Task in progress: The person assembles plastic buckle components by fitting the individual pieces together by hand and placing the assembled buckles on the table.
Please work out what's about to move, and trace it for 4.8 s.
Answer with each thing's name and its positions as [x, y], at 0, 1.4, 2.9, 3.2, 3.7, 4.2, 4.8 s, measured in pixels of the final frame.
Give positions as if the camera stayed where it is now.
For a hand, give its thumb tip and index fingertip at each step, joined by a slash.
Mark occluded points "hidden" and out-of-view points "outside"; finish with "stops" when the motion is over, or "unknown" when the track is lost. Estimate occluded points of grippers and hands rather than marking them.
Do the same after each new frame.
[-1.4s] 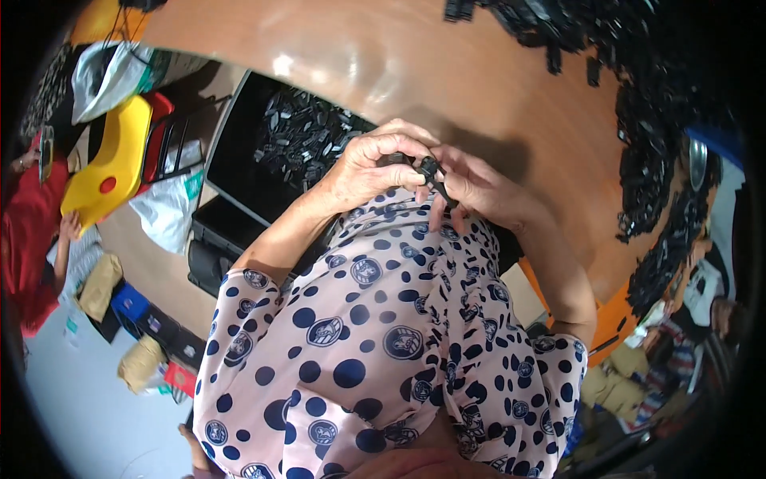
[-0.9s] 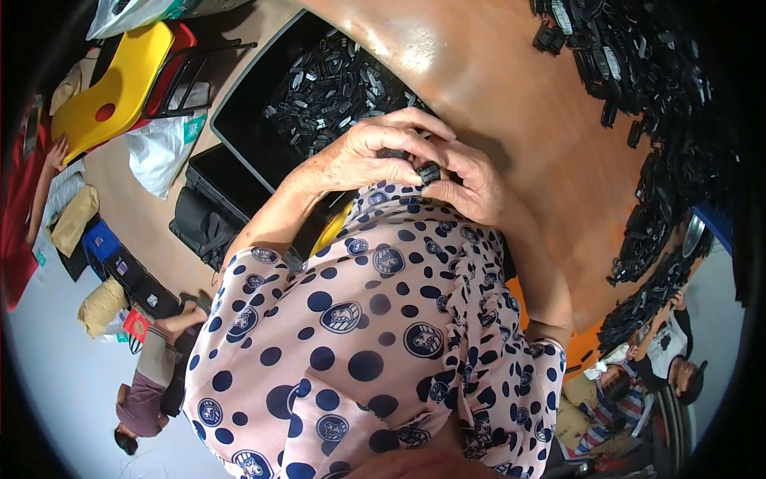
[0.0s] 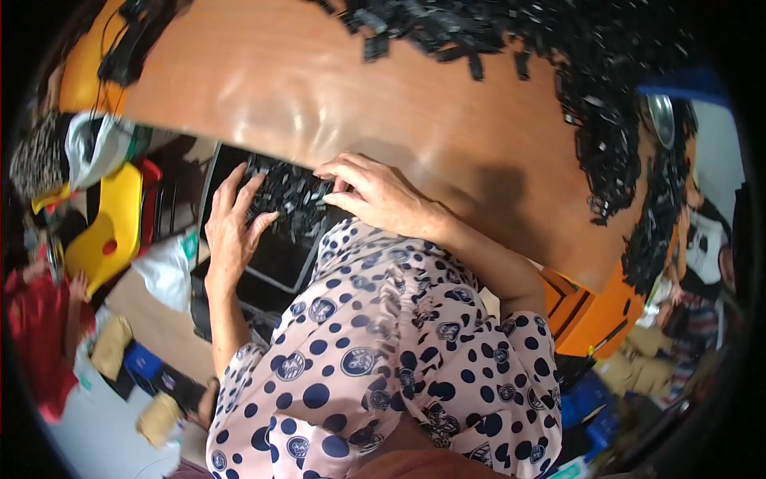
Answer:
black buckle body: hidden [472, 118] [492, 198] [510, 177] hidden hidden hidden
black buckle frame: hidden [551, 84] [500, 203] [509, 195] hidden hidden hidden
black buckle body: hidden [493, 101] [493, 101] [493, 101] [493, 101] [494, 95] [478, 142]
black buckle frame: hidden hidden hidden hidden hidden [585, 99] [509, 172]
left hand: [276, 209]/[263, 178] [469, 122]/[474, 107] [489, 206]/[496, 196] [502, 170]/[504, 160] [493, 118]/[495, 119] [489, 97]/[498, 91] [478, 153]/[493, 138]
right hand: [336, 198]/[327, 173] [547, 89]/[556, 87] [507, 207]/[494, 206] [540, 194]/[495, 194] [520, 158]/[522, 152] [576, 115]/[585, 107] [515, 175]/[516, 169]

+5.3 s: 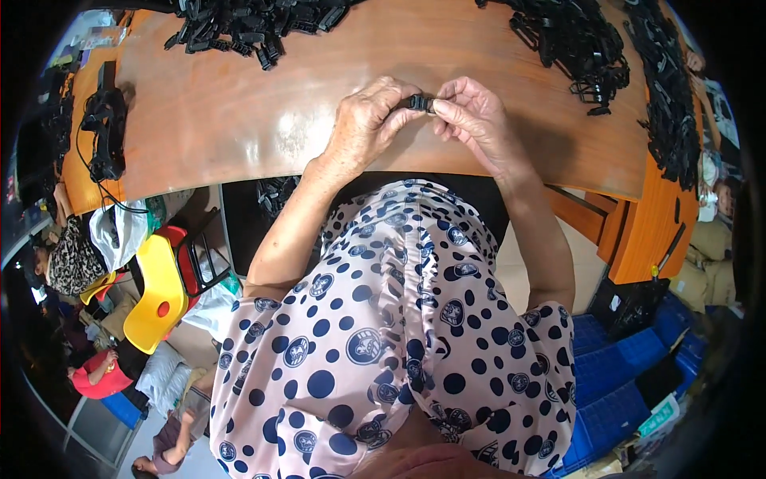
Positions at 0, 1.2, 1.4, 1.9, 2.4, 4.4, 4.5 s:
black buckle body: [413, 103] [321, 147] [287, 183] hidden hidden hidden hidden
black buckle frame: [433, 107] [333, 156] [298, 188] hidden hidden hidden hidden
black buckle frame: outside outside outside outside [431, 11] [362, 87] [363, 91]
black buckle body: hidden hidden hidden [280, 49] [294, 69] [359, 82] [356, 80]
left hand: [418, 114]/[416, 96] [324, 153]/[337, 139] [282, 185]/[300, 178] [247, 151]/[247, 136] [293, 78]/[280, 74] [367, 86]/[377, 74] [364, 84]/[375, 75]
right hand: [442, 101]/[439, 97] [340, 148]/[320, 162] [320, 192]/[318, 190] outside [440, 7]/[426, 3] [377, 81]/[354, 101] [375, 81]/[354, 100]

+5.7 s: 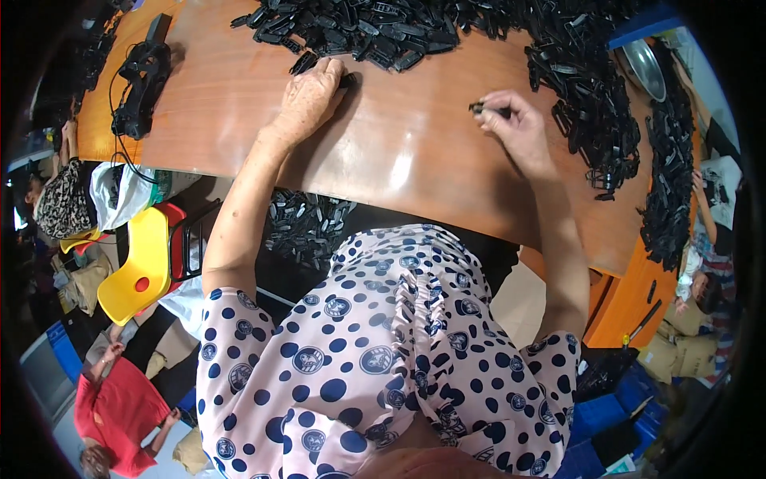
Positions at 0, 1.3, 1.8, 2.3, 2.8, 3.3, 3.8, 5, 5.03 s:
black buckle body: [347, 81] [442, 147] [446, 151] [449, 153] [411, 139] hidden hidden hidden hidden
black buckle frame: [488, 109] [469, 148] [464, 151] [464, 163] [420, 142] hidden hidden hidden hidden
black buckle body: hidden hidden hidden hidden hidden [312, 68] [378, 109] [441, 147] [440, 149]
black buckle frame: hidden hidden hidden hidden hidden [538, 66] [547, 56] [459, 148] [458, 150]
left hand: [344, 87]/[340, 76] [447, 161]/[444, 142] [446, 164]/[446, 145] [449, 169]/[450, 154] [423, 140]/[433, 139] [315, 76]/[307, 65] [388, 96]/[391, 77] [441, 161]/[443, 141] [440, 161]/[441, 142]
right hand: [485, 108]/[484, 101] [461, 147]/[460, 142] [461, 151]/[465, 147] [461, 147]/[458, 151] [438, 148]/[421, 147] [544, 73]/[545, 65] [552, 60]/[552, 57] [462, 146]/[457, 144] [460, 146]/[456, 144]

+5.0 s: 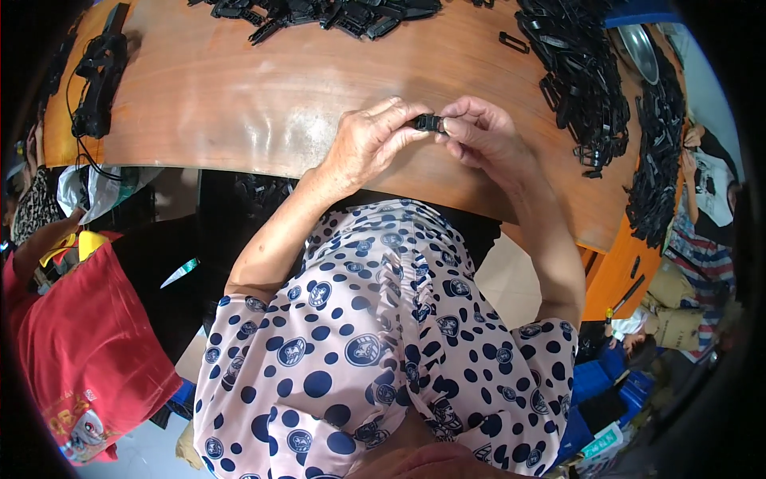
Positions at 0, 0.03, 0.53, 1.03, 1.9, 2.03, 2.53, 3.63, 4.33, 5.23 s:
black buckle body: [425, 122] [424, 123] [409, 134] [330, 167] hidden hidden hidden hidden hidden hidden
black buckle frame: [445, 123] [444, 125] [429, 149] [350, 176] hidden hidden hidden hidden hidden hidden
black buckle frame: [513, 42] [513, 42] [513, 42] [513, 42] [513, 42] [513, 42] [507, 37] [444, 148] [427, 132] hidden
black buckle body: hidden hidden hidden hidden hidden [270, 30] [351, 79] [420, 143] [422, 114] hidden
left hand: [425, 137]/[427, 115] [424, 137]/[425, 116] [415, 146]/[413, 127] [333, 170]/[349, 151] [270, 51]/[265, 40] [270, 41]/[268, 28] [351, 89]/[349, 73] [412, 154]/[417, 131] [418, 119]/[429, 112] [385, 72]/[383, 61]
right hand: [449, 121]/[442, 118] [447, 121]/[441, 118] [426, 135]/[421, 142] [347, 174]/[338, 192] [461, 124]/[459, 117] [518, 96]/[521, 89] [501, 51]/[497, 28] [439, 148]/[440, 139] [442, 113]/[396, 113] [520, 69]/[522, 60]

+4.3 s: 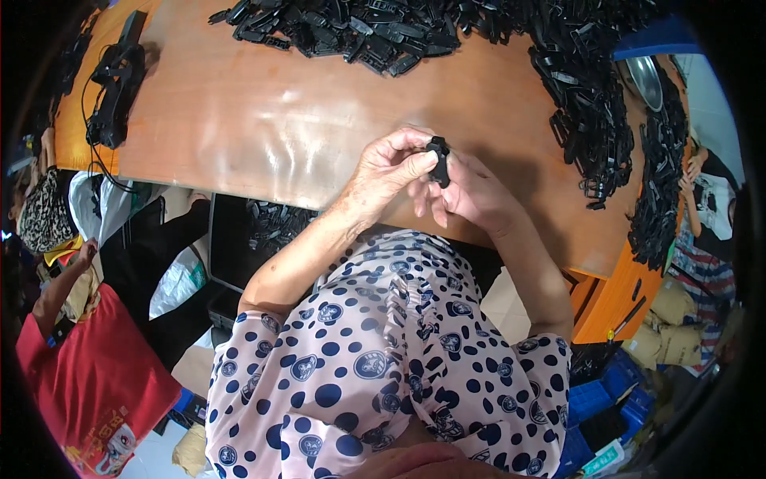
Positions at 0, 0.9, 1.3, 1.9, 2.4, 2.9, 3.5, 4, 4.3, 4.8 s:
black buckle body: hidden [407, 95] [427, 132] [464, 158] [450, 155] [445, 159] [439, 163] [408, 163] hidden hidden
black buckle frame: hidden [534, 93] [486, 136] [500, 155] [482, 166] [468, 170] [451, 176] hidden hidden hidden
black buckle body: hidden hidden hidden hidden hidden hidden hidden hidden [369, 73] [386, 93]
left hand: [431, 157]/[442, 149] [400, 105]/[398, 93] [430, 126]/[435, 108] [464, 175]/[465, 155] [449, 171]/[453, 150] [445, 185]/[451, 164] [441, 174]/[443, 162] [407, 131]/[416, 145] [352, 80]/[366, 65] [376, 108]/[382, 88]
right hand: [455, 153]/[410, 148] [529, 102]/[530, 93] [504, 140]/[498, 131] [487, 169]/[496, 148] [490, 172]/[477, 162] [475, 178]/[467, 174] [452, 162]/[424, 167] [429, 157]/[417, 169] [548, 86]/[554, 77] [535, 68]/[532, 58]

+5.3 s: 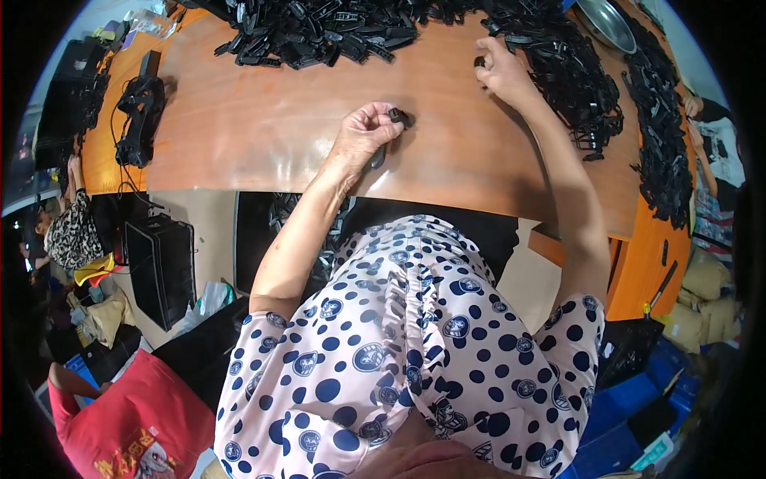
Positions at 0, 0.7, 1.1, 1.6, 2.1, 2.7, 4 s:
black buckle body: [393, 121] [409, 131] [396, 162] [319, 183] [265, 208] hidden hidden
black buckle frame: [481, 61] [428, 132] [410, 159] [328, 183] [267, 201] hidden hidden
left hand: [400, 127]/[399, 112] [408, 140]/[409, 125] [394, 174]/[386, 165] [309, 182]/[318, 176] [272, 204]/[277, 195] [325, 180]/[297, 148] [285, 61]/[288, 52]
right hand: [478, 72]/[475, 52] [436, 128]/[437, 126] [408, 159]/[411, 156] [317, 168]/[321, 178] [260, 198]/[270, 213] [371, 140]/[370, 139] [545, 108]/[545, 101]

